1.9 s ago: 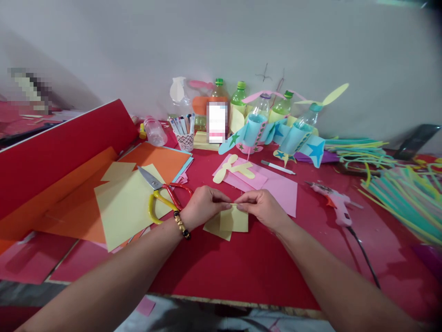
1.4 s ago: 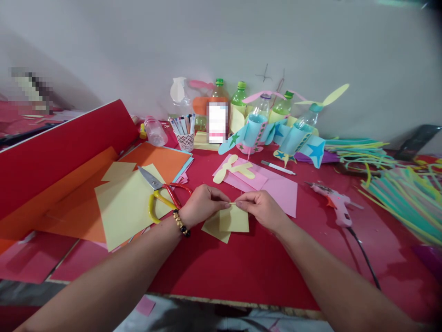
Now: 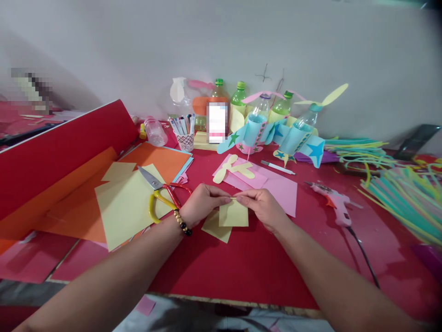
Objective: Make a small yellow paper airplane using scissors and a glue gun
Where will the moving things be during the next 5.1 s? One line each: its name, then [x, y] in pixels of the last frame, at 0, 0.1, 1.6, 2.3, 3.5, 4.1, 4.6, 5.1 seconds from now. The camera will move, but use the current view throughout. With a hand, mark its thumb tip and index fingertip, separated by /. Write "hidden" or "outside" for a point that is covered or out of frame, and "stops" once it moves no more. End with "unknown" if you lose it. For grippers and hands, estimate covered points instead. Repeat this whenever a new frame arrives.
right hand: [237, 198]/[232, 196] [237, 197]/[231, 196] [237, 199]/[232, 197] [237, 201]/[233, 200] [236, 200]/[232, 205] stops

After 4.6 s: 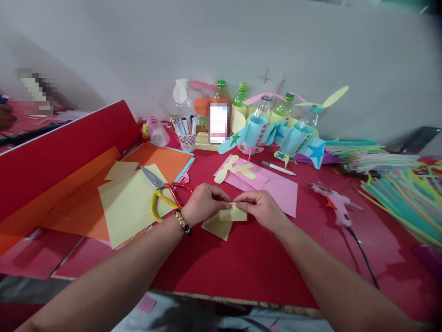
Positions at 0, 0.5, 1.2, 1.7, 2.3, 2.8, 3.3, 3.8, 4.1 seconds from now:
left hand: [234, 207]/[231, 205] [232, 205]/[231, 205] [233, 206]/[231, 207] [233, 208]/[231, 208] [232, 211]/[230, 211] [233, 213]/[229, 213] [235, 214]/[232, 215] [234, 214]/[229, 213] [234, 221]/[229, 218]
right hand: [237, 205]/[233, 205] [237, 203]/[233, 206] [237, 205]/[234, 209] [236, 206]/[233, 208] [236, 210]/[232, 212] [236, 211]/[231, 213] [237, 212]/[232, 213] [234, 209]/[232, 206] [232, 216]/[233, 212]

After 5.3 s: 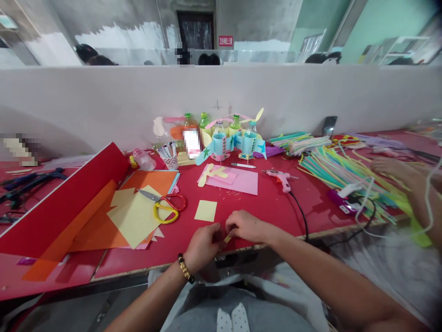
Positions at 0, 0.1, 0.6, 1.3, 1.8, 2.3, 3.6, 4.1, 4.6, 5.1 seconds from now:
pink hot glue gun: [282, 177] [282, 177] [282, 177] [282, 177] [282, 177] [282, 177] [282, 177] [284, 176] [265, 224] [253, 228]
left hand: [223, 243]/[221, 241] [222, 244]/[221, 240] [218, 250]/[226, 244] [215, 253]/[225, 245] stops
right hand: [230, 235]/[229, 236] [229, 234]/[229, 235] [225, 231]/[225, 234] [228, 222]/[223, 222] [232, 246]/[223, 236] [231, 246]/[223, 235] [290, 190]/[293, 185] [281, 188]/[283, 189] [263, 239]/[259, 239] [251, 240]/[253, 242]

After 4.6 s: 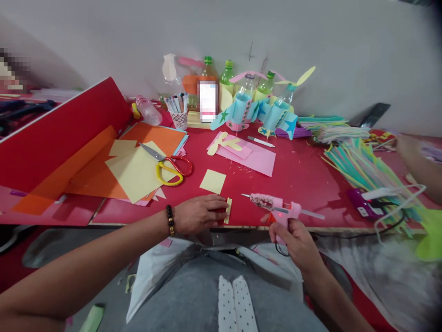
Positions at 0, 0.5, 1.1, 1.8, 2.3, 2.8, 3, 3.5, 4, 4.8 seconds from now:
pink hot glue gun: [278, 208] [260, 209] [256, 208] [256, 209] [255, 210] [256, 220] [255, 224] [255, 231] [257, 220] [257, 205]
right hand: [274, 223]/[267, 222] [260, 222]/[260, 223] [257, 221]/[255, 213] [257, 222]/[253, 214] [255, 222]/[251, 214] [257, 234]/[253, 232] [257, 239]/[251, 235] [258, 245]/[246, 227] [258, 234]/[258, 237] [256, 218]/[255, 214]

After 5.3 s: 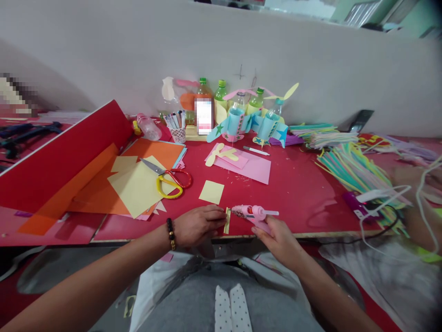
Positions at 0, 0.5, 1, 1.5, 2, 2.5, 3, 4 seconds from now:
pink hot glue gun: [254, 214] [254, 214] [254, 228] [281, 212] [295, 195] [300, 195] stops
right hand: [255, 227]/[253, 223] [254, 228]/[250, 221] [257, 243]/[253, 237] [280, 226]/[276, 228] [291, 204]/[294, 205] [284, 208]/[293, 197] [224, 235]/[230, 200] [226, 234]/[231, 199]

